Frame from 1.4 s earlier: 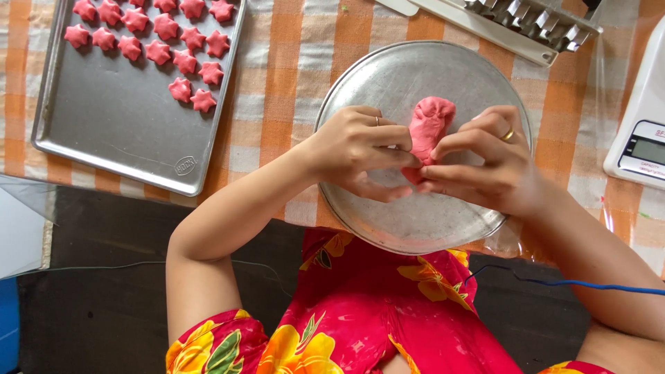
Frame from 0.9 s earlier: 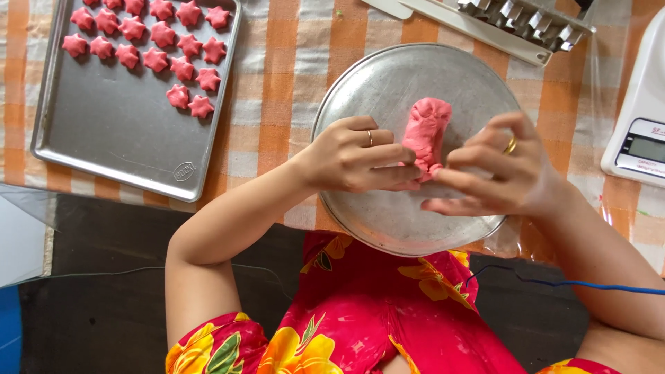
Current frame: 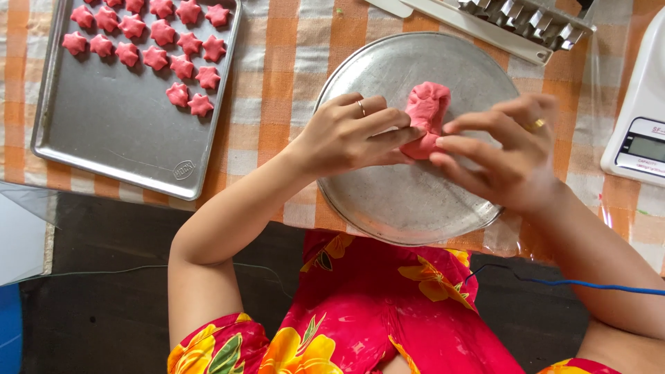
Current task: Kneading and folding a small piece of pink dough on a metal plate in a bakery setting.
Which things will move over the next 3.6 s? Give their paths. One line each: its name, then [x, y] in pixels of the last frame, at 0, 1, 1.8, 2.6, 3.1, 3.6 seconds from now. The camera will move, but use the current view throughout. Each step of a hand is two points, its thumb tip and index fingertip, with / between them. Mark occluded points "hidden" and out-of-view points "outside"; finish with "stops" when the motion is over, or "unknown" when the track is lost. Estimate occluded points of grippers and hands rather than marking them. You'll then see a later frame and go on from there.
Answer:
pink dough lump: [424, 122] [426, 115] [424, 106] [425, 100] [425, 96] [426, 94]
left hand: [421, 150]/[415, 130] [418, 148]/[419, 111] [420, 136]/[415, 91] [421, 127]/[426, 67] [420, 129]/[414, 61] [420, 128]/[422, 62]
right hand: [427, 156]/[437, 142] [411, 151]/[433, 124] [415, 151]/[437, 113] [424, 126]/[442, 75] [421, 128]/[441, 72] [420, 128]/[441, 67]

